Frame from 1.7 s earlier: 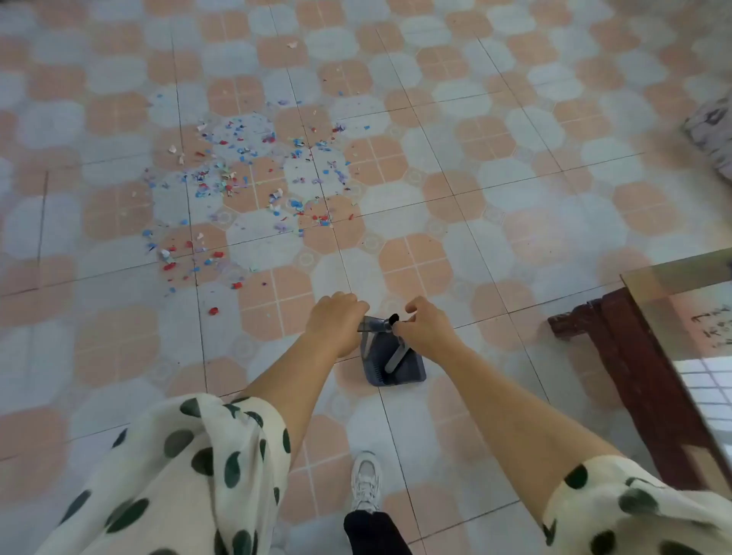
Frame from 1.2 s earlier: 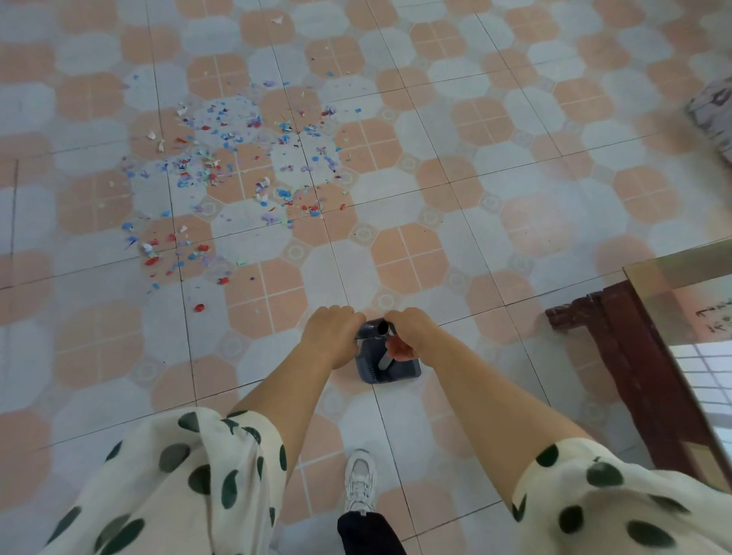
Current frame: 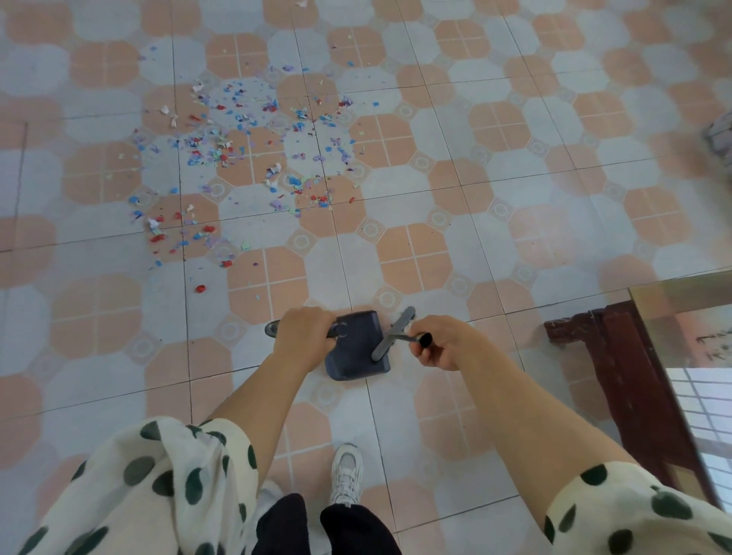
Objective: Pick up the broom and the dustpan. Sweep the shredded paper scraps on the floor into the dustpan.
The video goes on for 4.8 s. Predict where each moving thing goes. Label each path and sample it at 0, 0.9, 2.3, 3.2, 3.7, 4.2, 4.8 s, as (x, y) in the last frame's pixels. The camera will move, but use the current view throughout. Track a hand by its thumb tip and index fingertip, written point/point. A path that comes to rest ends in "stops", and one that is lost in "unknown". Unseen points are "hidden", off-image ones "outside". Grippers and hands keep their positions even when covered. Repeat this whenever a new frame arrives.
gray long-handled dustpan: (352, 343) (117, 341) outside outside outside outside outside
gray broom with metal handle: (396, 335) (218, 319) (100, 167) (47, 266) (105, 200) (47, 199) (56, 156)
colorful shredded paper scraps: (236, 157) (236, 157) (236, 157) (236, 157) (238, 142) (232, 139) (231, 136)
left hand: (326, 331)/(324, 333) (102, 305)/(82, 309) outside outside outside outside outside
right hand: (414, 337)/(415, 335) (230, 325)/(225, 319) (131, 186)/(123, 180) (104, 250)/(111, 263) (152, 174)/(167, 184) (105, 173)/(115, 182) (92, 137)/(109, 149)

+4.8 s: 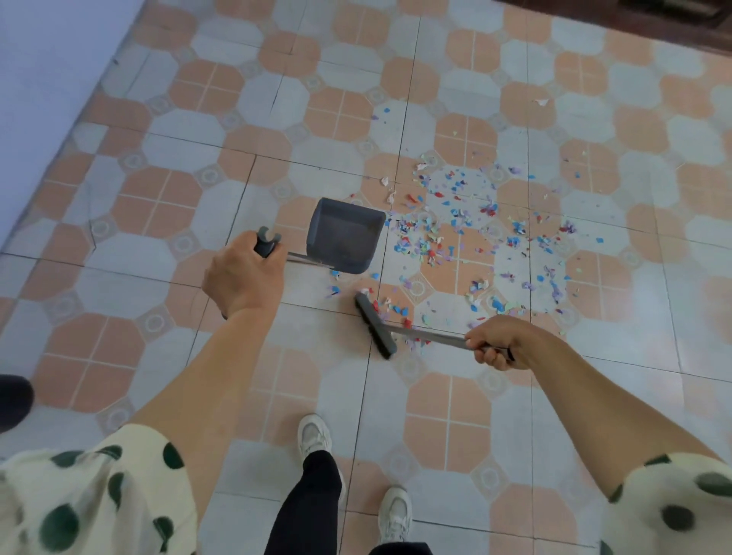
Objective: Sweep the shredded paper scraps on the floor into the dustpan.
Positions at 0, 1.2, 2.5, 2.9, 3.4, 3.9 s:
gray long-handled dustpan: (341, 238) (362, 112) (404, 22) outside outside outside
gray broom with metal handle: (403, 331) (407, 232) (416, 153) (323, 145) (374, 130) (346, 109)
colorful shredded paper scraps: (457, 244) (459, 232) (462, 232) (460, 227) (457, 225) (465, 221)
left hand: (270, 236)/(261, 254) (300, 109)/(293, 125) (338, 3)/(326, 23) outside outside outside
right hand: (473, 346)/(468, 347) (461, 249)/(454, 256) (452, 178)/(445, 185) (369, 172)/(362, 183) (409, 156)/(404, 161) (382, 131)/(377, 143)

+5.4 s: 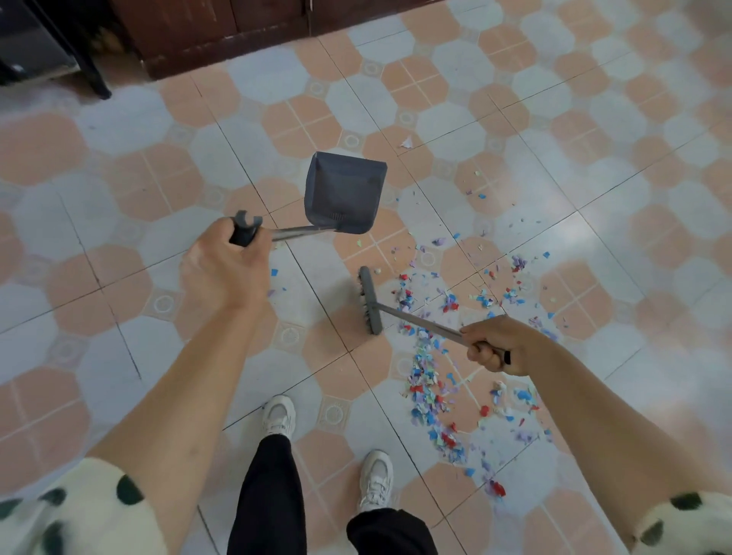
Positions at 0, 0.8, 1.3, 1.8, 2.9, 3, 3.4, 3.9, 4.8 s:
gray long-handled dustpan: (340, 198) (262, 134) (280, 127) (302, 203) (350, 225) (361, 220) (401, 160) (439, 79) (457, 61)
gray broom with metal handle: (398, 314) (302, 265) (256, 257) (378, 297) (385, 349) (403, 338) (374, 305) (413, 249) (381, 228)
colorful shredded paper scraps: (457, 366) (393, 338) (423, 284) (431, 374) (458, 391) (464, 388) (468, 367) (462, 293) (476, 254)
left hand: (254, 221)/(250, 236) (181, 151)/(181, 173) (190, 147)/(187, 170) (205, 229)/(203, 243) (243, 257)/(235, 285) (254, 248)/(247, 275) (314, 174)/(302, 195) (366, 79)/(354, 99) (376, 42)/(363, 62)
right hand: (466, 343)/(459, 345) (362, 292)/(359, 294) (292, 276)/(289, 276) (426, 319)/(421, 323) (456, 373)/(452, 375) (469, 363)/(466, 366) (446, 336)/(433, 334) (497, 283)/(482, 281) (451, 273)/(439, 271)

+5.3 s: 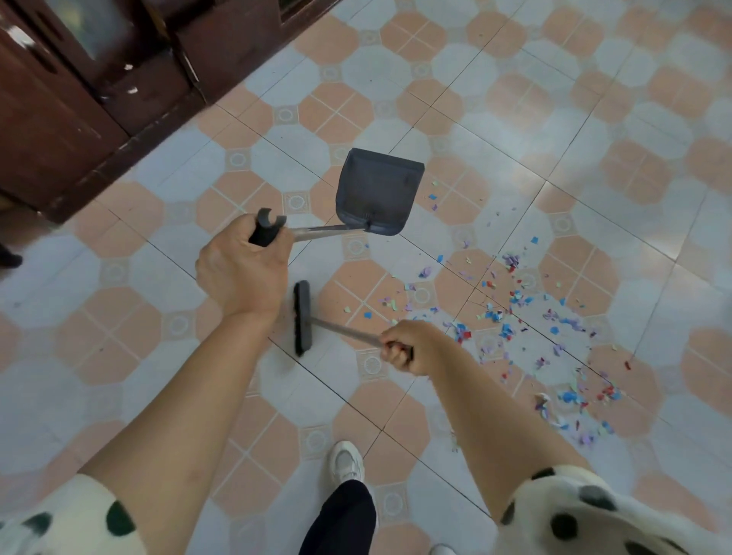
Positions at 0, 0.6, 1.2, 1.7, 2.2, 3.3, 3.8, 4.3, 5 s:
gray long-handled dustpan: (374, 196) (442, 167) (485, 94) (532, 64) outside outside outside (716, 38) outside
gray broom with metal handle: (327, 325) (454, 313) (413, 216) (522, 232) (389, 120) (495, 124) (499, 99) (598, 180) (599, 134)
colorful shredded paper scraps: (503, 343) (505, 385) (507, 312) (539, 305) (553, 207) (506, 198) (592, 207) (585, 237) (644, 242)
left hand: (280, 218)/(274, 224) (340, 180)/(328, 201) (399, 105)/(388, 121) (446, 58)/(430, 76) outside outside outside outside/(620, 11) (683, 18)/(666, 28)
right hand: (385, 348)/(382, 351) (524, 358)/(513, 360) (458, 249)/(454, 251) (574, 270)/(564, 272) (427, 165)/(422, 163) (520, 163)/(516, 159) (507, 138)/(511, 130) (607, 219)/(608, 212) (598, 176)/(605, 169)

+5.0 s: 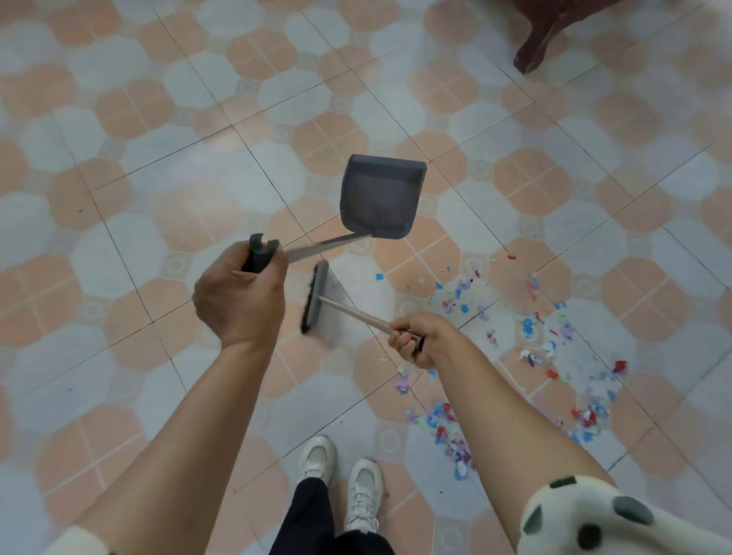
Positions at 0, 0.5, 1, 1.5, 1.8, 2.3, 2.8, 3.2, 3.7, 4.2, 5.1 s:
gray long-handled dustpan: (376, 203) (353, 190) (429, 198) (531, 228) (580, 242) (562, 277) (573, 290) (607, 322) (670, 357) outside outside
gray broom with metal handle: (340, 307) (424, 308) (409, 300) (523, 349) (481, 369) (459, 407) (488, 438) (479, 517) (600, 487) outside (679, 529)
colorful shredded paper scraps: (515, 372) (465, 399) (490, 401) (535, 404) (571, 409) (558, 423) (568, 437) (567, 442) (616, 455) (645, 478) (689, 486)
left hand: (270, 241)/(269, 253) (270, 239)/(268, 263) (328, 232)/(321, 247) (418, 232)/(410, 236) (451, 235)/(445, 245) (436, 262)/(430, 267) (447, 269)/(436, 277) (483, 300)/(470, 302) (548, 335)/(531, 335) (642, 382)/(619, 387) (704, 362)/(670, 361)
right hand: (391, 332)/(394, 335) (493, 340)/(492, 345) (459, 337)/(457, 343) (574, 410)/(572, 411) (554, 469)/(543, 449) (528, 479)/(513, 471) outside/(579, 533) outside outside outside outside

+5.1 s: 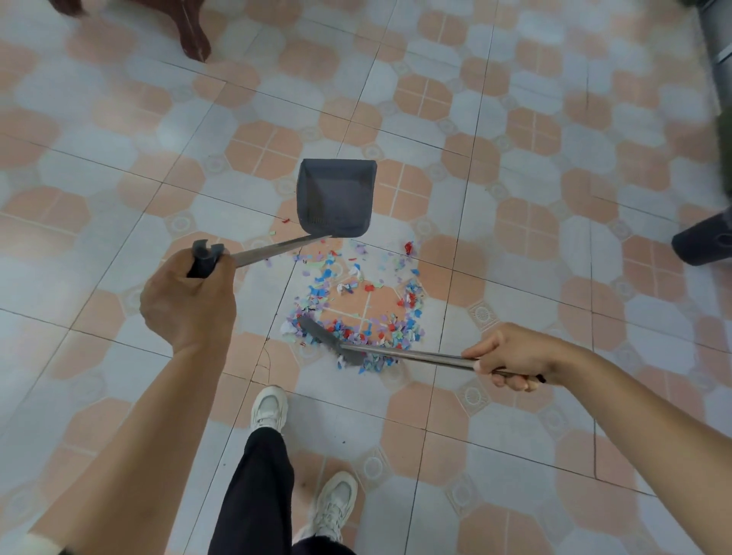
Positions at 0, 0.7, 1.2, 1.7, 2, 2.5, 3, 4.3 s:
gray long-handled dustpan: (332, 204) (226, 91) (219, 51) (253, 33) (275, 50) (347, 62) (389, 87) (399, 137)
gray broom with metal handle: (375, 351) (210, 223) (278, 201) (261, 164) (311, 182) (380, 201) (448, 193) (444, 263)
colorful shredded paper scraps: (366, 318) (297, 255) (298, 243) (295, 230) (306, 242) (340, 242) (368, 261) (368, 287)
left hand: (216, 245)/(217, 257) (123, 125)/(126, 142) (124, 73)/(128, 87) (150, 55)/(152, 66) (180, 63)/(181, 76) (245, 67)/(243, 87) (295, 97)/(291, 114) (318, 149)/(312, 163)
right hand: (480, 369)/(462, 356) (263, 246)/(256, 245) (327, 225)/(322, 224) (301, 196)/(297, 193) (337, 213)/(334, 210) (426, 240)/(423, 237) (479, 230)/(473, 232) (487, 316)/(479, 319)

